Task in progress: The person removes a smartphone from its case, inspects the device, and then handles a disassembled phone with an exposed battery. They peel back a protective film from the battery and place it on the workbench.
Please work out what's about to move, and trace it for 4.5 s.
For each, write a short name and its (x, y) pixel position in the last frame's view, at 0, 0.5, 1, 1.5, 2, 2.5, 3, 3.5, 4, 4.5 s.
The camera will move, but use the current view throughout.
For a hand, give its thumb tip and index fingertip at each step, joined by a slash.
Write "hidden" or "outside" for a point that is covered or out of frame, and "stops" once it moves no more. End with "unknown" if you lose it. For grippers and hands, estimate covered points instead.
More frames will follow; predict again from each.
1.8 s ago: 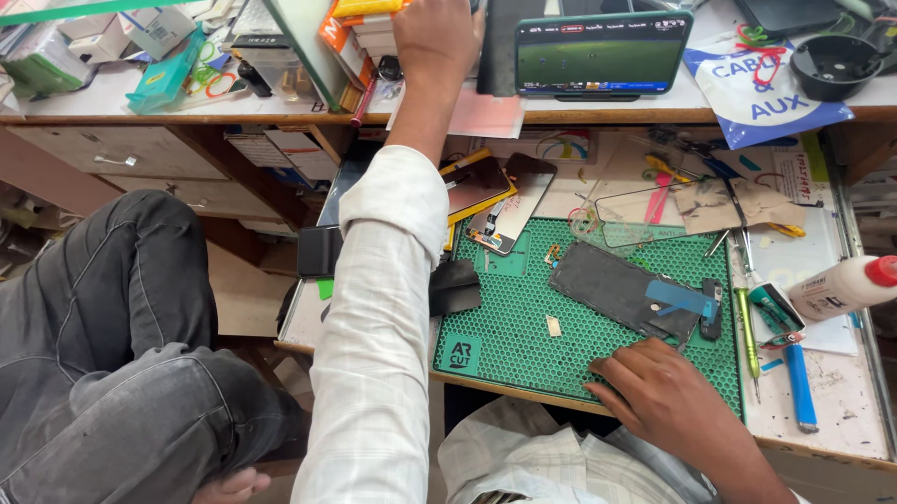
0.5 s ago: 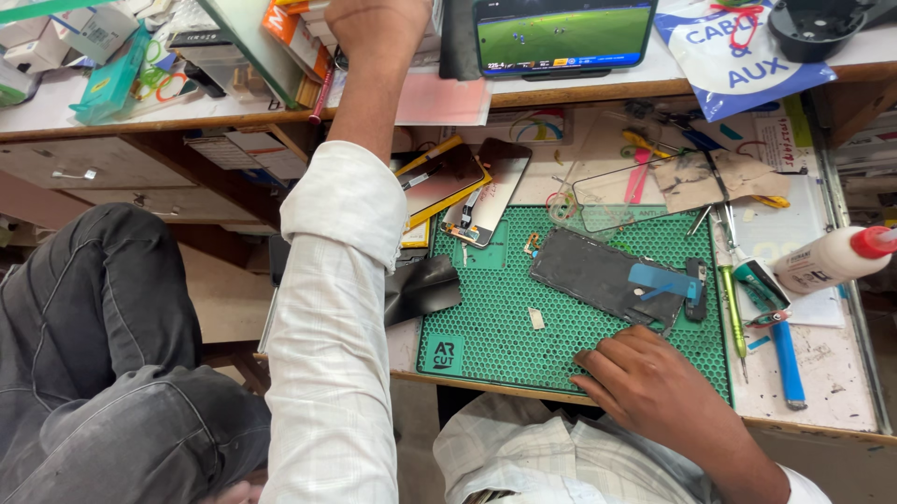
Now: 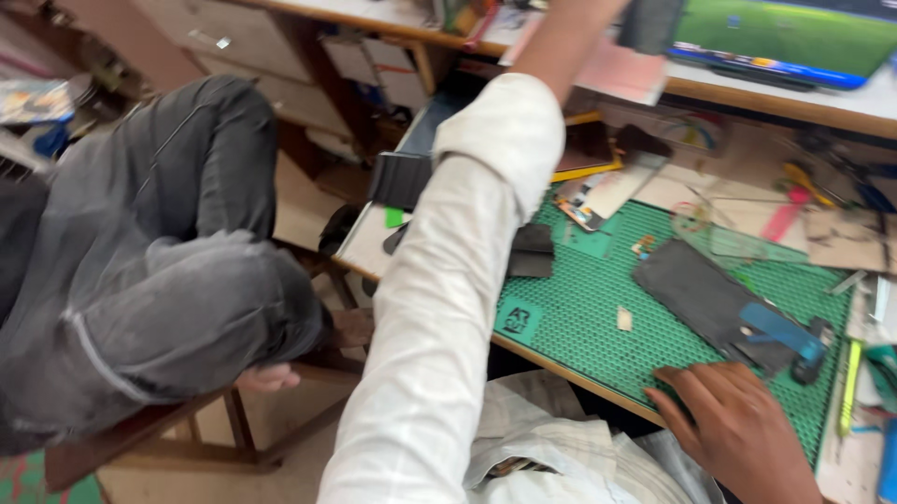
black smartphone: (401, 181) (401, 181) (401, 181) (401, 181) (401, 181) (401, 181) (444, 183) (401, 117) (449, 107) (470, 92)
left hand: (572, 7)/(537, 13) (493, 95)/(461, 96) (473, 119)/(443, 116) (503, 110)/(471, 102) (540, 121)/(506, 111) (458, 168)/(465, 94) (425, 220)/(439, 146) (408, 145)/(389, 93) (455, 134)/(416, 112) (482, 118)/(436, 98)
right hand: (648, 398)/(664, 377) (667, 396)/(676, 378) (660, 398)/(671, 375) (655, 399)/(672, 380) (655, 393)/(664, 372) (660, 398)/(672, 376) (653, 395)/(671, 377) stops

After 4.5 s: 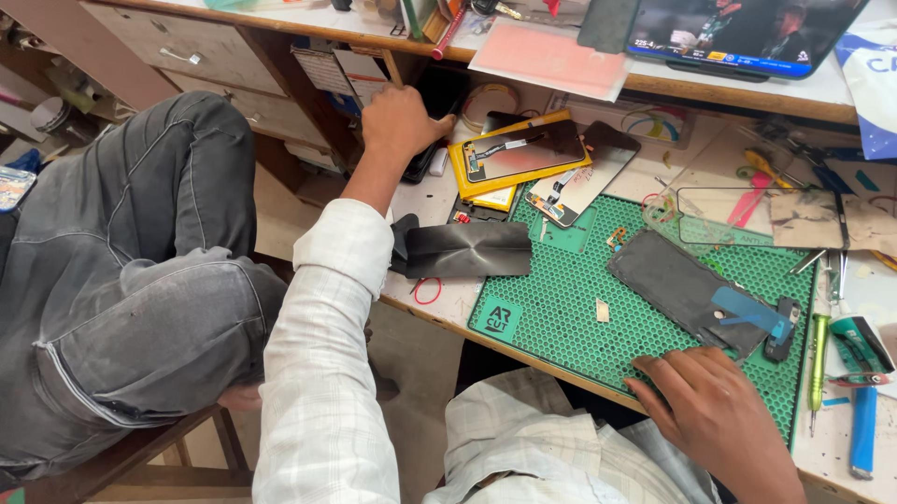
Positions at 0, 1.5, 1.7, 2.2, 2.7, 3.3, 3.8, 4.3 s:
black smartphone: (439, 98) hidden hidden (415, 118) stops
gray iPhone: hidden outside outside (549, 165) (611, 433) (575, 474) (573, 471) (563, 432)
black phone case: hidden outside outside (549, 172) (603, 469) (557, 502) outside (572, 442)
left hand: (452, 123)/(405, 105) outside outside (506, 161)/(579, 142) (587, 490)/(640, 410) outside/(605, 444) outside/(600, 432) (544, 441)/(613, 408)
right hand: (629, 388)/(643, 365) (631, 392)/(645, 373) (631, 393)/(646, 377) (630, 393)/(639, 373) (675, 461)/(715, 446) outside (610, 500)/(636, 499) (858, 187)/outside

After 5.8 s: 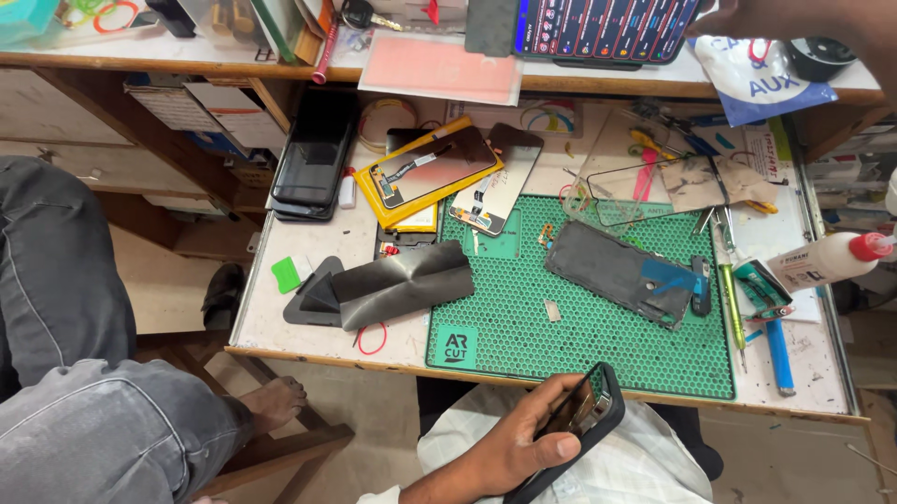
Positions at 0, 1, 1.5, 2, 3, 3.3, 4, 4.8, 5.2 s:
gray iPhone: (568, 427) (564, 422) (564, 424) (500, 358) (568, 455) (571, 456) (578, 450) (492, 338) (431, 308)
black phone case: (580, 442) (574, 437) (574, 440) (508, 374) (588, 484) (593, 490) (591, 482) (607, 492) (654, 327)
left hand: (570, 439)/(595, 386) (560, 436)/(591, 389) (560, 437)/(588, 390) (469, 347)/(553, 301) (542, 474)/(619, 430) (547, 470)/(612, 448) (552, 451)/(618, 447) (429, 317)/(522, 268) (355, 307)/(452, 230)
right hand: (689, 34)/(707, 10) (684, 31)/(704, 8) (678, 38)/(726, 13) (645, 117)/(652, 36) (623, 445)/(619, 398) (623, 444)/(627, 397) (632, 440)/(640, 398) (700, 484)/(703, 473) (725, 383)/(737, 366)

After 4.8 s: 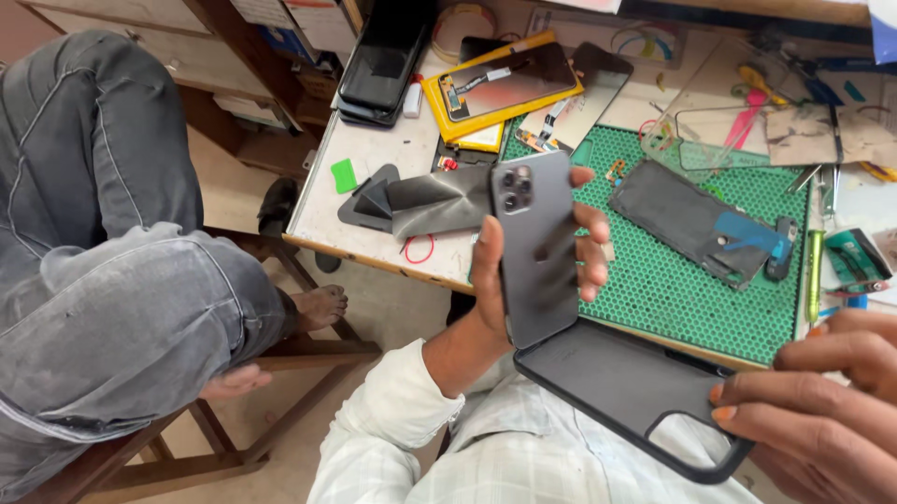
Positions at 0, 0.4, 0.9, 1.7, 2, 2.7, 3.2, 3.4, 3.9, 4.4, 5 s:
gray iPhone: (537, 249) (482, 207) (495, 202) (619, 248) (618, 268) (632, 284) (650, 289) (655, 293) (662, 310) (669, 352) (690, 435)
black phone case: (631, 396) (705, 280) (653, 224) (719, 169) stops
left hand: (478, 216)/(581, 185) (408, 192)/(515, 133) (473, 185)/(502, 132) (626, 253)/(584, 205) (636, 268)/(595, 205) (559, 238)/(610, 176) (637, 271)/(623, 170) (665, 290)/(624, 179) (684, 339)/(637, 206) (678, 342)/(675, 251) (695, 460)/(708, 343)
right hand: (723, 425)/(731, 410) (770, 354)/(788, 336) (707, 295)/(697, 275) (649, 306)/(695, 239) (658, 294)/(680, 243) (672, 291)/(669, 250) (689, 284)/(667, 248) (686, 281)/(660, 247) (686, 294)/(660, 262) (713, 310)/(745, 287) (716, 364)/(744, 352)

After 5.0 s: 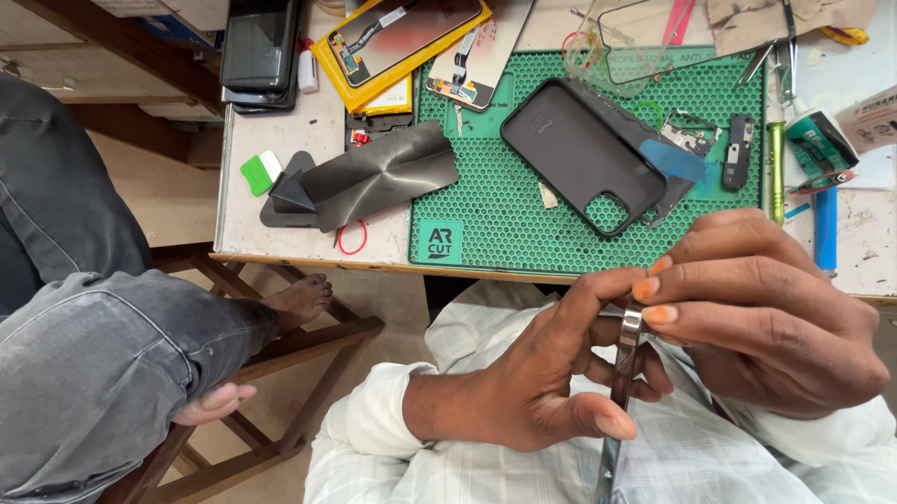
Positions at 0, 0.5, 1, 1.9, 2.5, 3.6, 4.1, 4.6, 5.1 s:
gray iPhone: (619, 399) (630, 398) (634, 394) (615, 330) (610, 328) (540, 275) (537, 276) (494, 213) (491, 194)
left hand: (615, 434)/(642, 287) (622, 445)/(646, 287) (622, 412)/(641, 267) (619, 405)/(540, 261) (619, 398)/(535, 260) (457, 294)/(437, 175) (435, 222)/(455, 183) (435, 206)/(397, 149) (472, 195)/(412, 148)
right hand: (645, 315)/(663, 304) (661, 327)/(678, 309) (636, 331)/(660, 294) (659, 366)/(689, 358) (662, 371)/(682, 349) (662, 377)/(686, 350) (659, 408)/(644, 363) (585, 290)/(610, 225) (558, 274)/(588, 178)

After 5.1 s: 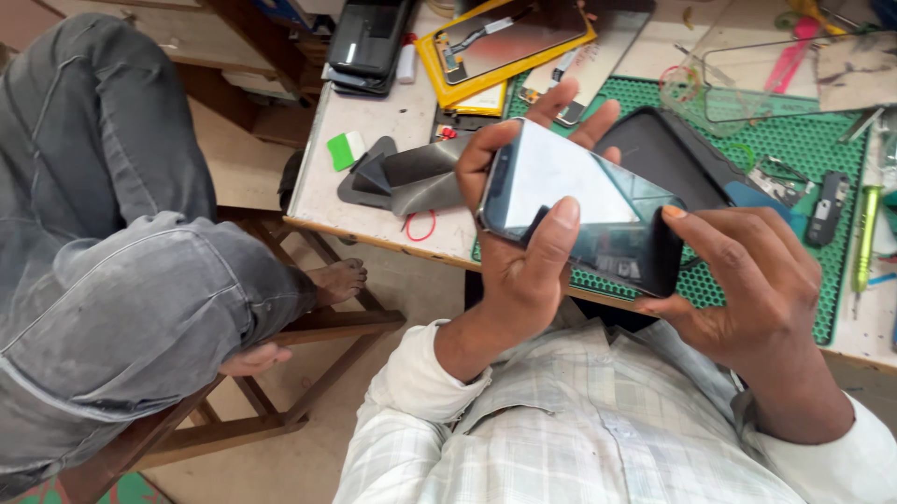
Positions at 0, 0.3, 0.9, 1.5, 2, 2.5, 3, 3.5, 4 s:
gray iPhone: (582, 207) (583, 213) (607, 242) (603, 252) (603, 256) (615, 248) (635, 241) stops
left hand: (572, 204)/(524, 149) (566, 194)/(539, 137) (602, 216)/(583, 145) (603, 227)/(579, 156) (603, 232)/(579, 162) (650, 275)/(581, 147) (646, 290)/(597, 128) (652, 273)/(590, 130) (629, 233)/(590, 129)
right hand: (626, 299)/(677, 209) (602, 322)/(663, 196) (621, 357)/(665, 233) (619, 369)/(660, 238) (621, 375)/(664, 245) (630, 373)/(670, 241) (654, 360)/(662, 235) (662, 350)/(643, 242) (673, 350)/(628, 250)

